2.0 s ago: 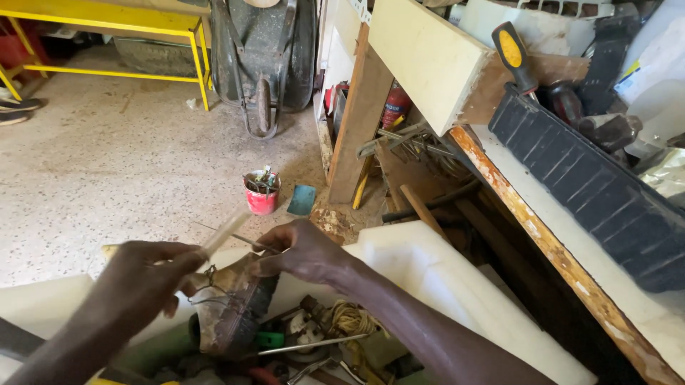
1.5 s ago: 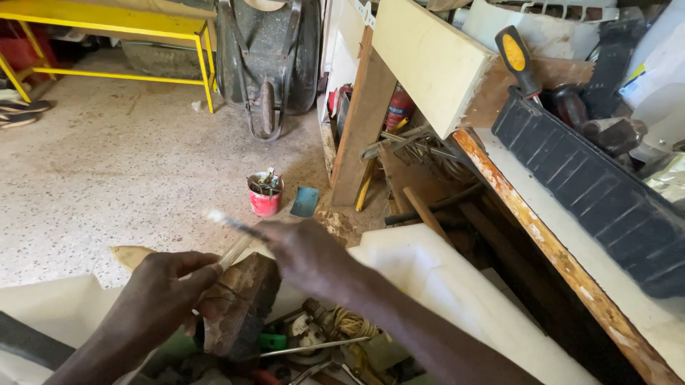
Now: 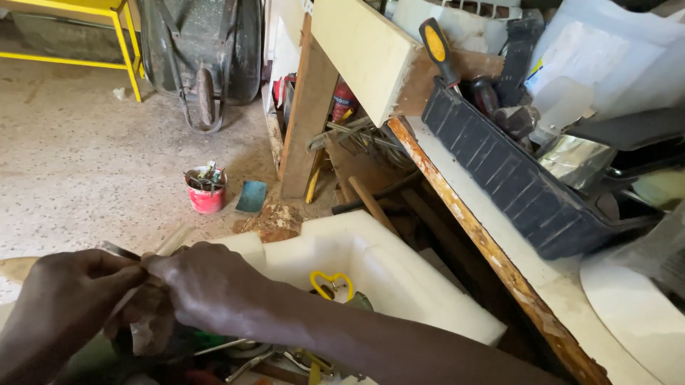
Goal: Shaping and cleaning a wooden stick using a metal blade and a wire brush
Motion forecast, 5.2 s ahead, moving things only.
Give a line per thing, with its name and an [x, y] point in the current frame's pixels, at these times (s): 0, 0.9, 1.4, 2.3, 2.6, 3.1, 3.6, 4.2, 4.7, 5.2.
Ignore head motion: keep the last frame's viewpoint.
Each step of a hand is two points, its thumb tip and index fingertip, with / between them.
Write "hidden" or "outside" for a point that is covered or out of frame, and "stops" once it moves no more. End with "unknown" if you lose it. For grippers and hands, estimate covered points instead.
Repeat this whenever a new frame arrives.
thin metal saw blade: [124, 253] [128, 257] [126, 251] [135, 260] [243, 309] [194, 107] [140, 264] stops
long pale translucent stick: [131, 293] [119, 306] [123, 309] [127, 309] [144, 273] [147, 275] [119, 313] [120, 313] [122, 310] [123, 307]
left hand: [144, 272]/[142, 279] [139, 279]/[142, 281] [141, 282]/[144, 299] [147, 278]/[149, 292] [136, 286]/[140, 302] [144, 286]/[144, 292] [139, 288]/[143, 292] [141, 284]/[144, 289] [148, 278]/[148, 285] [152, 275]/[150, 288]
right hand: [162, 296]/[154, 279] [196, 294]/[153, 274] [181, 287]/[149, 271] [195, 297]/[164, 282] [170, 253]/[147, 234] [253, 207]/[240, 218] [228, 299]/[239, 292] [207, 279]/[228, 293] [215, 302]/[178, 266] [218, 296]/[180, 269]

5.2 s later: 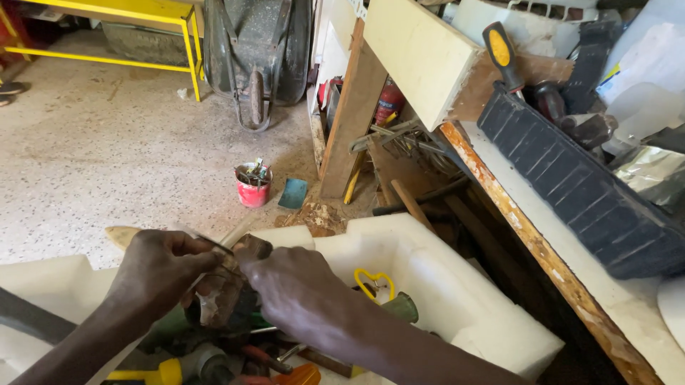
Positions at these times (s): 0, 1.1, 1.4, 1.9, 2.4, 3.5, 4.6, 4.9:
long pale translucent stick: [197, 281] [191, 283] [193, 285] [220, 253] [218, 255] [221, 253] [218, 255] [224, 251]
left hand: [221, 256]/[218, 266] [217, 252]/[217, 266] [217, 259]/[218, 273] [213, 262]/[214, 261] [196, 270]/[196, 281] [205, 264]/[196, 273] [199, 271]/[191, 277] [201, 295]/[195, 282]
right hand: [278, 279]/[245, 252] [258, 279]/[245, 276] [298, 284]/[251, 254] [256, 279]/[239, 268] [287, 293]/[245, 264] [288, 285]/[243, 256] [269, 295]/[252, 293] [266, 297]/[250, 288]

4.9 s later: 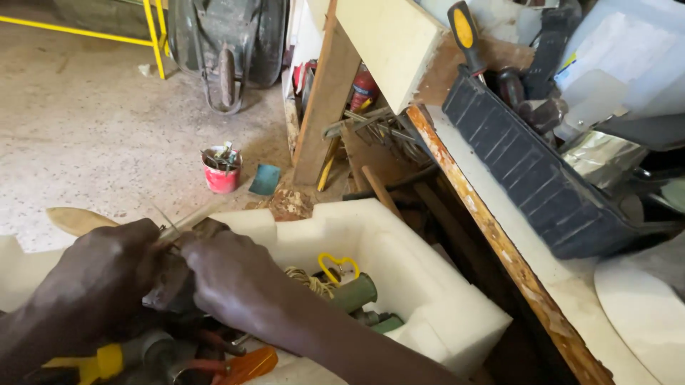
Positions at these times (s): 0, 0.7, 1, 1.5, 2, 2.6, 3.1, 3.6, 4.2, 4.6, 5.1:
thin metal saw blade: [167, 219] [152, 211] [142, 218] [177, 233] [183, 232] [180, 230] [182, 228] [185, 232] [186, 230] [175, 222] [170, 221]
long pale translucent stick: [175, 232] [181, 224] [170, 226] [180, 227] [187, 227] [185, 229] [190, 225] [185, 230] [186, 227] stops
wooden-handled wire brush: [171, 274] [167, 270] [164, 272] [179, 268] [183, 264] [182, 269] [187, 265] [184, 267] [183, 265] [182, 267] [180, 270]
left hand: [148, 278]/[141, 265] [155, 262]/[144, 258] [159, 263]/[135, 259] [166, 252]/[149, 256] [170, 240]/[155, 253] [170, 238]/[157, 250] [173, 238]/[159, 252] [167, 248]/[156, 251] [169, 240]/[156, 252] [168, 239]/[155, 255] [170, 239]/[160, 250]
right hand: [215, 278]/[198, 269] [192, 248]/[186, 239] [201, 279]/[188, 263] [244, 290]/[195, 238] [256, 290]/[212, 241] [243, 280]/[205, 239] [255, 291]/[211, 244] [254, 293]/[208, 241] [256, 292]/[214, 242] [242, 277]/[200, 237] [241, 268]/[200, 248]

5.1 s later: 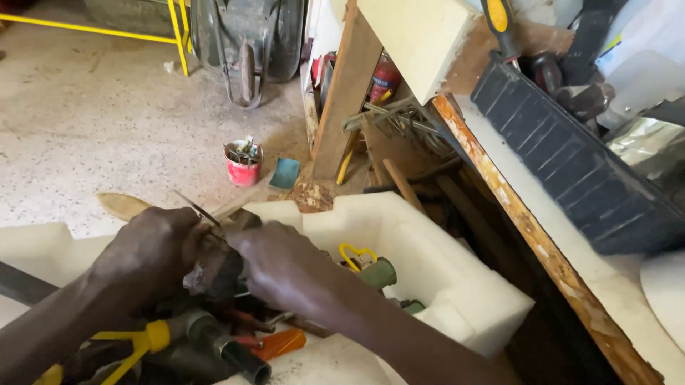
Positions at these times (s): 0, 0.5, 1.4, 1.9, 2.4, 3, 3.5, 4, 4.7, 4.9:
thin metal saw blade: [201, 211] [197, 209] [198, 204] [217, 222] [217, 222] [205, 211] [214, 220] [219, 224] [197, 209] [203, 211]
left hand: [200, 229]/[190, 239] [195, 230]/[190, 238] [187, 238]/[186, 246] [206, 228]/[189, 242] [205, 228]/[188, 244] [210, 238]/[193, 237] [209, 230]/[190, 241] [204, 231]/[186, 237] [196, 229]/[184, 238] [204, 229]/[184, 237]
right hand: [269, 258]/[229, 238] [269, 258]/[232, 250] [249, 241]/[224, 232] [286, 275]/[242, 236] [289, 282]/[243, 233] [250, 256]/[224, 243] [275, 271]/[235, 236] [290, 278]/[246, 231] [241, 250]/[221, 241] [270, 262]/[237, 262]

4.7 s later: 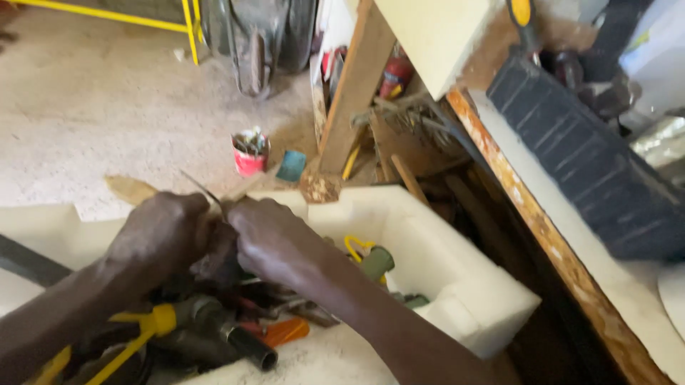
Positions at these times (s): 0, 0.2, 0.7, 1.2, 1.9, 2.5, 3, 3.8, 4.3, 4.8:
thin metal saw blade: [208, 194] [213, 196] [215, 195] [230, 204] [212, 185] [211, 177] [209, 175] [237, 197] [235, 192] [241, 200]
long pale translucent stick: [218, 205] [224, 203] [224, 205] [222, 204] [248, 198] [225, 213] [219, 209] [232, 204] [232, 207] [237, 210]
wooden-handled wire brush: [217, 242] [217, 243] [218, 245] [218, 245] [224, 248] [225, 249] [224, 251] [239, 240] [242, 236] [244, 242]
left hand: [206, 215]/[193, 223] [214, 215]/[194, 222] [212, 217]/[191, 224] [206, 218]/[189, 225] [226, 226]/[208, 224] [211, 229]/[206, 228] [209, 221]/[200, 233] [224, 225]/[216, 234] [221, 230]/[219, 236] [226, 238]/[213, 238]
right hand: [250, 237]/[231, 228] [278, 250]/[246, 249] [273, 250]/[251, 247] [294, 255]/[257, 211] [261, 231]/[256, 239] [263, 231]/[253, 235] [254, 227]/[231, 187] [282, 241]/[263, 234] [281, 250]/[268, 238] [284, 248]/[264, 230]

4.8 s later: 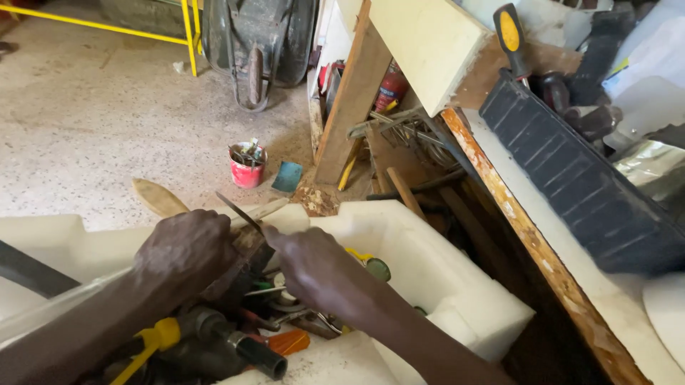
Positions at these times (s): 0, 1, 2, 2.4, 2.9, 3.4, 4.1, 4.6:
thin metal saw blade: [243, 214] [227, 215] [241, 198] [257, 202] [245, 204] [252, 204] [253, 199] [252, 195]
long pale translucent stick: [238, 222] [228, 226] [244, 219] [262, 219] [246, 223] [253, 216] [149, 268] [155, 266]
wooden-handled wire brush: [244, 255] [227, 269] [239, 265] [257, 269] [250, 264] [257, 255] [266, 244] [272, 244]
left hand: [226, 251]/[214, 251] [215, 236]/[204, 245] [255, 233]/[220, 231] [269, 236]/[241, 238] [247, 240]/[226, 243] [244, 238]/[231, 242] [257, 233]/[244, 245] [262, 235]/[248, 240]
right hand: [285, 261]/[265, 243] [287, 263]/[248, 225] [290, 252]/[262, 218] [311, 268]/[280, 224] [295, 264]/[271, 257] [304, 266]/[275, 221] [301, 252]/[289, 268] [300, 253]/[294, 250]

